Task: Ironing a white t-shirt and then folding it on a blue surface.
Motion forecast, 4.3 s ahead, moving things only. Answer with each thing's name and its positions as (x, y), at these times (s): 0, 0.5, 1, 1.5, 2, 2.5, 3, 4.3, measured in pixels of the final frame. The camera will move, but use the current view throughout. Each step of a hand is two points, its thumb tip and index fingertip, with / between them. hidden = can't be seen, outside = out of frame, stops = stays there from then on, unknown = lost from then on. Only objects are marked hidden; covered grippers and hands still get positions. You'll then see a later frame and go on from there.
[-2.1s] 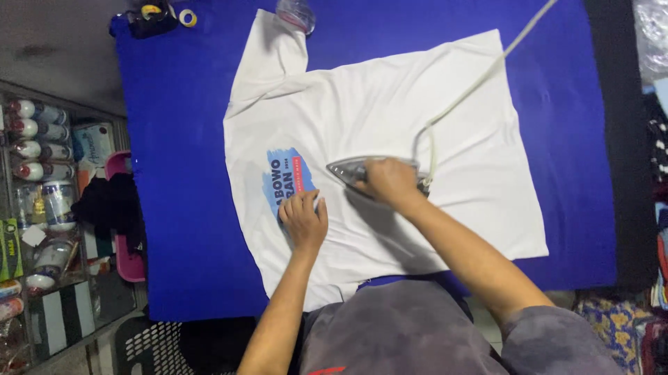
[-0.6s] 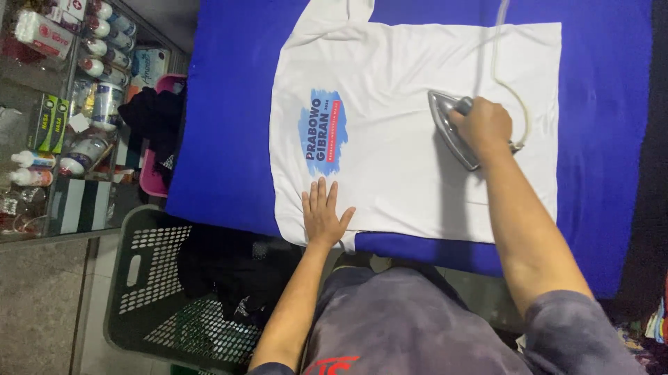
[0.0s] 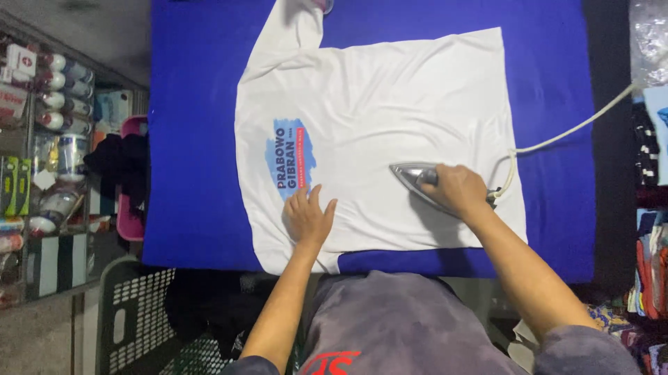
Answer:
white printed t-shirt: (376, 146) (376, 146) (376, 146) (376, 146) (378, 155) (376, 155) (377, 151) (382, 114)
grey corded clothes iron: (433, 187) (521, 111) (584, 81) (566, 95) stops
left hand: (336, 202)/(317, 185) (374, 173)/(354, 145) (374, 174)/(356, 147) (353, 210)/(339, 190) (291, 264)/(262, 268) (305, 275)/(289, 279) (308, 286)/(311, 280) (304, 160)/(300, 151)
right hand: (419, 189)/(436, 180) (523, 86)/(549, 91) (600, 87)/(606, 90) (559, 125)/(573, 127) (438, 236)/(443, 233) (423, 246)/(420, 238) (470, 225)/(463, 233) (460, 145)/(476, 136)

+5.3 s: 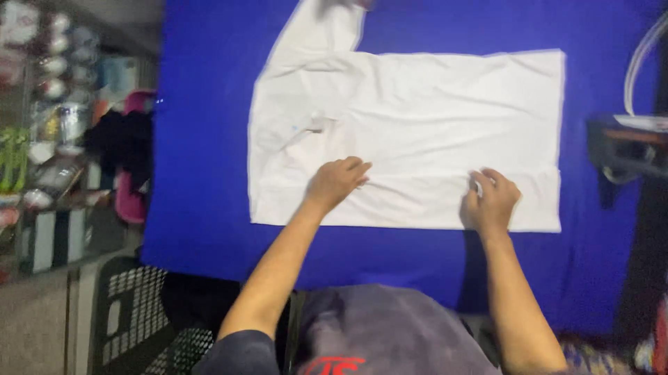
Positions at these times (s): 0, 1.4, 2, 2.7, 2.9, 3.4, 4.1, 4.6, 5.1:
white printed t-shirt: (407, 141) (374, 139) (365, 135) (399, 134) (410, 135) (408, 129) (390, 127) (403, 130) (409, 129)
left hand: (364, 175)/(366, 160) (266, 206)/(246, 197) (256, 188)/(246, 186) (328, 190)/(323, 168) (346, 184)/(334, 160) (297, 95)/(284, 79) (266, 183)/(271, 176) (313, 156)/(308, 151) (343, 46)/(352, 34)
right hand: (473, 187)/(473, 173) (308, 132)/(301, 113) (296, 96)/(290, 78) (459, 176)/(468, 168) (504, 176)/(518, 167) (341, 109)/(344, 96) (335, 191)/(329, 181) (354, 177)/(351, 156) (467, 78)/(472, 62)

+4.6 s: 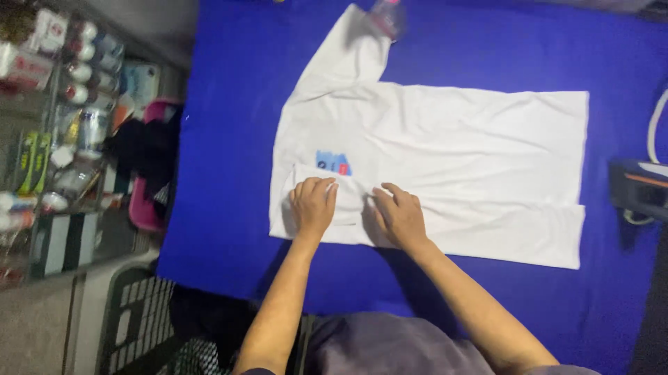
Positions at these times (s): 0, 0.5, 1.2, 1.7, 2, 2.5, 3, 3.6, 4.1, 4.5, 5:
white printed t-shirt: (428, 169) (431, 168) (436, 169) (437, 189) (432, 198) (431, 205) (431, 204) (408, 206) (414, 205) (419, 199) (405, 196)
left hand: (336, 187)/(331, 181) (372, 82)/(381, 71) (357, 98)/(353, 78) (343, 128)/(348, 117) (326, 179)/(335, 174) (327, 212)/(333, 204) (341, 224)/(329, 208) (290, 221)/(292, 213) (283, 163)/(272, 169) (280, 142)/(277, 148) (273, 143)/(257, 133)
right hand: (376, 210)/(375, 190) (493, 119)/(499, 104) (530, 114)/(525, 107) (549, 155)/(545, 147) (537, 197)/(535, 194) (545, 231)/(552, 222) (512, 228)/(524, 219) (319, 226)/(314, 215) (356, 179)/(357, 165) (368, 150)/(369, 147) (347, 187)/(345, 178)

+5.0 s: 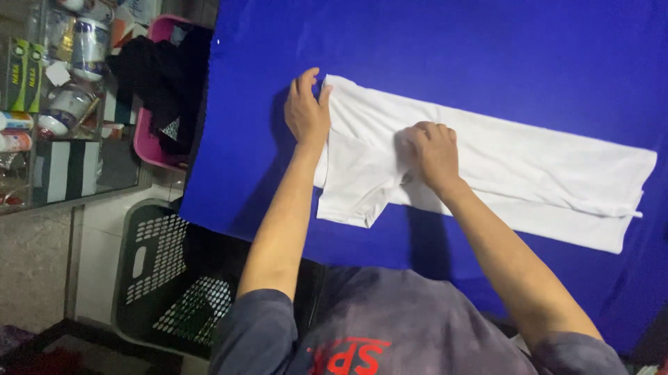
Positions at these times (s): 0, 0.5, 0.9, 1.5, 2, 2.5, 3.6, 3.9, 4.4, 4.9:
grey corded clothes iron: outside outside outside outside outside outside (569, 185) (483, 159) (628, 179) (575, 169)
left hand: (332, 89)/(315, 74) (352, 191)/(360, 178) (357, 217)/(359, 190) (364, 144)/(357, 134) (401, 159)/(392, 125) (446, 169)/(451, 140) (425, 161)/(410, 134) (429, 163)/(414, 136) (429, 161)/(413, 133) (417, 168)/(407, 144)
right hand: (408, 149)/(407, 139) (364, 231)/(366, 218) (386, 235)/(387, 227) (406, 149)/(406, 148) (491, 176)/(504, 165) (620, 205)/(642, 200) (559, 186)/(572, 174) (461, 155)/(480, 149) (622, 160)/(643, 166) (567, 162)/(592, 156)

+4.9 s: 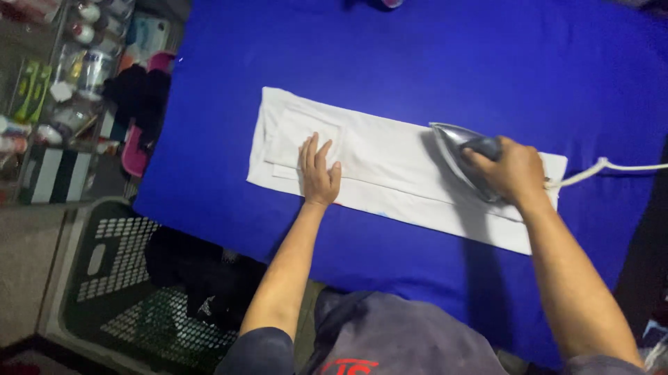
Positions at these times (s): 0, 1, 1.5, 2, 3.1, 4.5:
white printed t-shirt: (402, 170) (402, 170) (402, 170) (402, 170) (402, 170) (372, 158)
grey corded clothes iron: (475, 161) (316, 97) (448, 142) (481, 193) (622, 182) (622, 182)
left hand: (339, 161)/(329, 139) (306, 159)/(291, 144) (314, 161)/(296, 143) (399, 185)/(388, 155) (531, 251)/(559, 224) (459, 160)/(456, 128)
right hand: (465, 154)/(492, 151) (291, 81)/(315, 77) (434, 127)/(460, 126) (478, 186)/(502, 191) (647, 211)/outside (454, 153)/(460, 132)

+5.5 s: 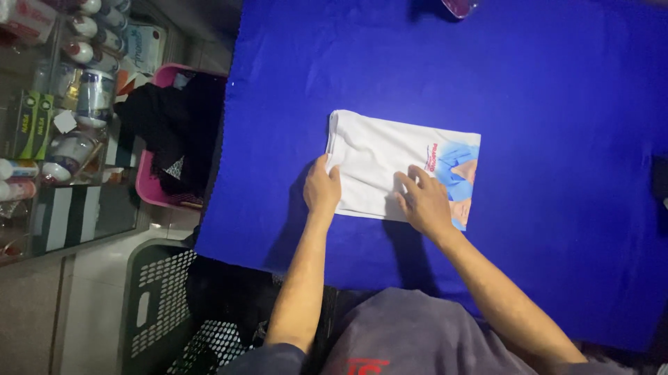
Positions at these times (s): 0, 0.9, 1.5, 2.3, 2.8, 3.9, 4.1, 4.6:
white printed t-shirt: (402, 172) (433, 168) (544, 182) (537, 184) (538, 186) (558, 190) stops
grey corded clothes iron: (660, 179) (660, 179) (660, 179) (538, 191) (531, 168) (524, 178) (517, 165) (620, 185)
left hand: (336, 166)/(325, 155) (379, 174)/(362, 165) (485, 186)/(464, 180) (479, 206)/(458, 202) (470, 203)/(454, 201) (503, 184)/(512, 148) (500, 196)/(503, 148) (495, 198)/(500, 148)
right hand: (398, 196)/(399, 175) (519, 178)/(523, 178) (663, 203)/outside (566, 207)/(580, 190) (562, 176)/(578, 161) (553, 175)/(573, 170) (546, 163)/(569, 159) (659, 180)/outside

